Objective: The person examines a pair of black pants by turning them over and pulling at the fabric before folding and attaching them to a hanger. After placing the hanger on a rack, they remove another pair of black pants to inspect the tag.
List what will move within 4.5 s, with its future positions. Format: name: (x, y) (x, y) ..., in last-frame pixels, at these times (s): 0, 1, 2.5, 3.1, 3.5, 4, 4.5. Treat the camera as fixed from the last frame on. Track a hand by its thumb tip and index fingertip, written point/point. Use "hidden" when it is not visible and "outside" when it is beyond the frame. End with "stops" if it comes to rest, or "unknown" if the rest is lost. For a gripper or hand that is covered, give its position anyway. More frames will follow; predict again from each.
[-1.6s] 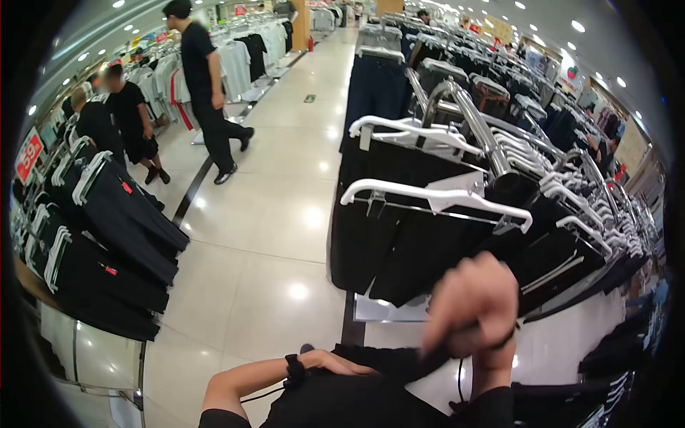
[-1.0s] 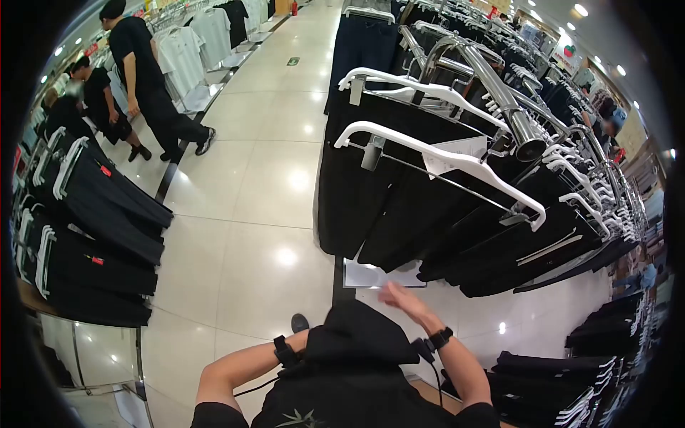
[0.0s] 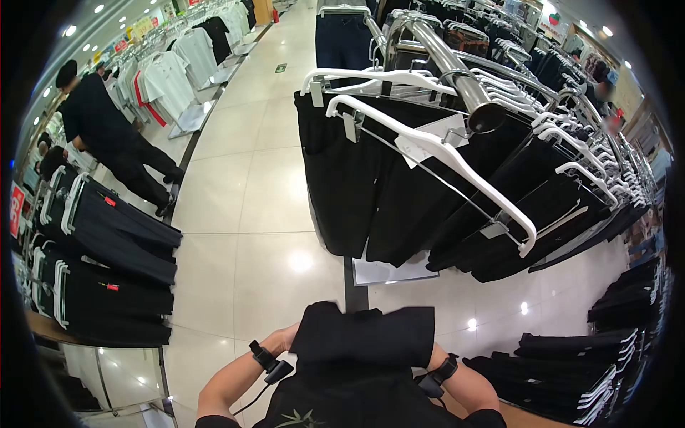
black pants: (362, 336) (345, 295) (382, 276) (388, 290) (391, 279) (401, 269) (380, 298)
left hand: (316, 318)/(336, 331) (302, 264)/(310, 267) (303, 234)/(294, 217) (292, 237)/(282, 220) (290, 263)/(309, 242) (359, 288)/(361, 278) (340, 256)/(367, 261)
right hand: (402, 319)/(381, 327) (396, 307)/(385, 294) (457, 259)/(443, 253) (466, 272)/(450, 266) (476, 262)/(451, 256) (484, 229)/(457, 223) (420, 276)/(395, 279)

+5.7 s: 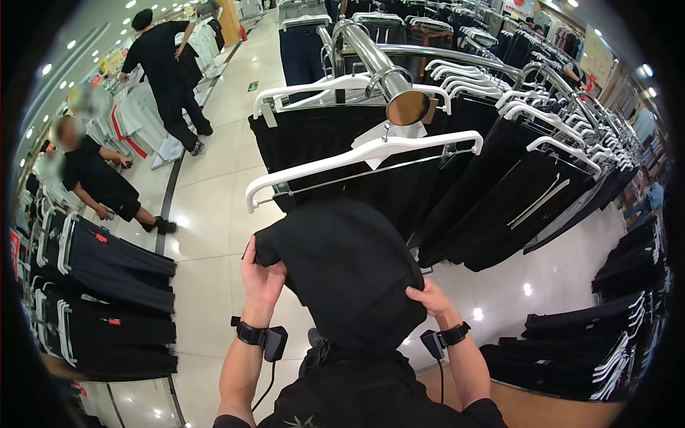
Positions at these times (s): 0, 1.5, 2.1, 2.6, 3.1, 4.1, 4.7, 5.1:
black pants: (348, 273) (344, 271) (334, 297) (330, 311) (346, 321) (349, 293) (354, 291) (355, 296)
left hand: (251, 238)/(270, 227) (313, 306)/(310, 281) (291, 273)/(296, 269) (295, 277)/(300, 272) (320, 287)/(322, 282) (313, 302)/(308, 296) (289, 288)/(277, 282) (281, 296)/(264, 289)
right hand: (404, 289)/(394, 278) (374, 231)/(363, 238) (380, 254)/(365, 275) (374, 300)/(379, 261) (367, 296)/(363, 281) (398, 270)/(403, 267) (432, 262)/(429, 261) (436, 269)/(431, 260)

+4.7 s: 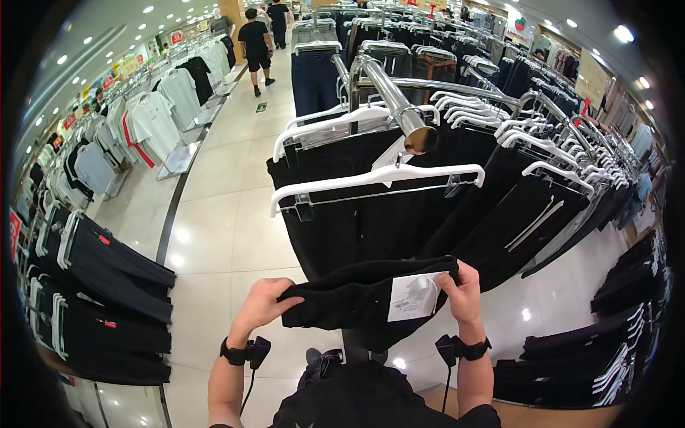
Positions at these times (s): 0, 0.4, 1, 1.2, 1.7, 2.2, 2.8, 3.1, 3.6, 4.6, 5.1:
black pants: (364, 302) (365, 306) (363, 316) (359, 318) (361, 316) (353, 319) (332, 339) (329, 337) (338, 332) (334, 323) (336, 327)
left hand: (301, 299)/(290, 293) (297, 303)/(281, 297) (295, 305)/(278, 296) (292, 303)/(275, 294) (301, 314)/(284, 306) (308, 318)/(294, 310) (305, 324)/(307, 321) (310, 326)/(304, 319) (320, 342)/(311, 327) (313, 318)/(317, 311) (315, 321)/(322, 309)
right hand: (436, 274)/(432, 275) (438, 283)/(434, 276) (437, 308)/(432, 294) (436, 308)/(432, 295) (435, 293)/(430, 289) (413, 290)/(418, 273) (342, 331)/(336, 313) (342, 328)/(335, 315) (353, 324)/(347, 312) (339, 325)/(335, 306) (340, 326)/(339, 315)

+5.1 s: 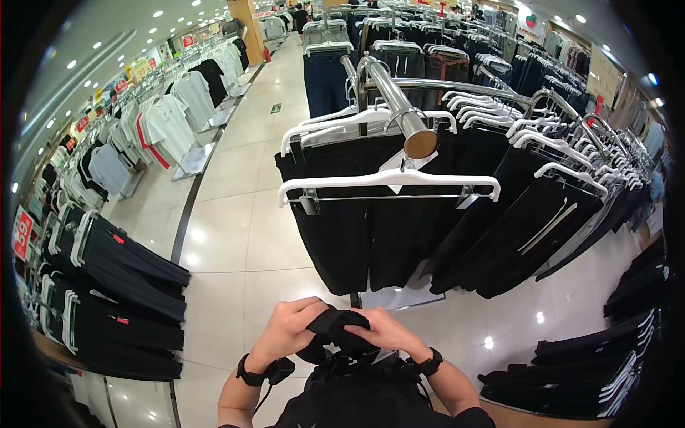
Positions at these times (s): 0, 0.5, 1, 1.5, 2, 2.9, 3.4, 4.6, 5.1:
black pants: (340, 330) (342, 325) (340, 322) (341, 321) (340, 322) (313, 325) (308, 324) (358, 332) (369, 339)
white clip hanger: (397, 178) (397, 178) (397, 178) (397, 178) (397, 178) (388, 177) (400, 151) (370, 290) (382, 303)
left hand: (318, 323)/(326, 312) (320, 323)/(325, 313) (313, 316)/(318, 307) (306, 314)/(312, 303) (306, 313)/(312, 303) (282, 318)/(287, 308) (277, 315)/(280, 306) (329, 319)/(345, 308) (345, 333)/(366, 319)
right hand: (345, 328)/(345, 318) (350, 340)/(349, 323) (366, 338)/(360, 316) (385, 338)/(382, 314) (386, 331)/(385, 316) (430, 194)/(443, 173) (445, 180)/(453, 176) (421, 313)/(430, 303) (390, 314)/(386, 287)

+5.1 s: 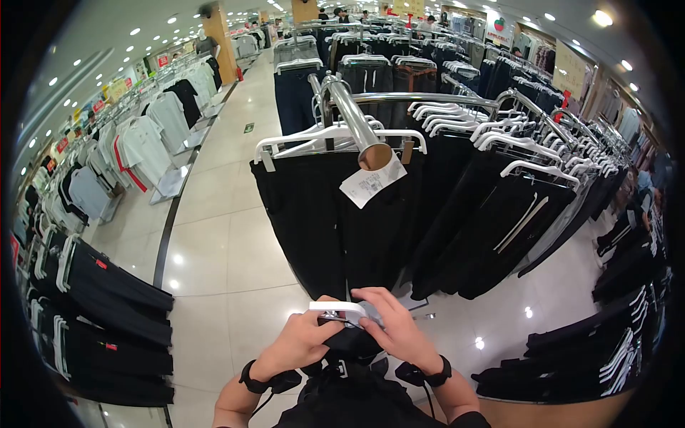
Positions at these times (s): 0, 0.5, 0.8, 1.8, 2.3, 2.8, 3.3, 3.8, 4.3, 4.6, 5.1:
black pants: (348, 345) (349, 344) (348, 332) (326, 329) (307, 328) (298, 325) (295, 325) (278, 313) (274, 312) (267, 313) (256, 320)
white clip hanger: (359, 310) (351, 307) (392, 273) (360, 296) (330, 296) (322, 293) (317, 288) (314, 283) (307, 269) (302, 263) (247, 269)
left hand: (324, 341)/(342, 326) (320, 342)/(338, 327) (324, 320)/(327, 311) (311, 314)/(304, 300) (297, 314)/(286, 300) (288, 310)/(278, 296) (294, 311)/(289, 295) (256, 294)/(247, 280) (203, 286)/(197, 278) (187, 291)/(183, 279) (169, 304)/(174, 295)
right hand: (364, 319)/(358, 293) (347, 323)/(343, 298) (380, 293)/(384, 279) (351, 305)/(348, 290) (317, 307)/(318, 292) (310, 304)/(311, 289) (303, 304)/(300, 286) (405, 320)/(398, 317) (358, 311)/(345, 291) (339, 308)/(330, 291) (348, 293)/(345, 279)

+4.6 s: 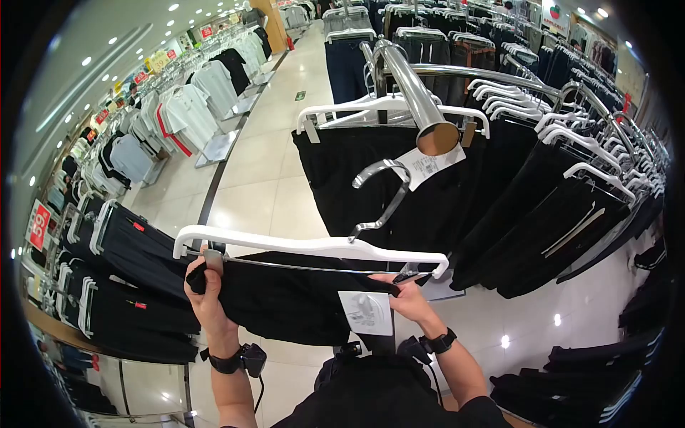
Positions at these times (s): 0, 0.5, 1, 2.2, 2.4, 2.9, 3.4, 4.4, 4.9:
black pants: (294, 300) (281, 307) (270, 307) (318, 304) (309, 307) (325, 325) (326, 334) (340, 311) (350, 305)
white clip hanger: (340, 247) (274, 249) (243, 248) (286, 258) (277, 259) (312, 262) (329, 278) (346, 259) (307, 248)
left hand: (207, 272)/(206, 258) (192, 280)/(198, 270) (194, 284)/(198, 274) (299, 297)/(304, 291) (293, 325)/(292, 305) (318, 282)/(323, 266) (332, 301)/(349, 292) (353, 281)/(360, 270) (318, 251)/(333, 239)
right hand: (374, 300)/(367, 280) (385, 289)/(385, 274) (355, 291)/(353, 272) (332, 272)/(331, 257) (340, 276)/(340, 264) (354, 296)/(352, 280) (364, 283)/(361, 271) (374, 260)/(374, 240) (383, 267)/(381, 255)

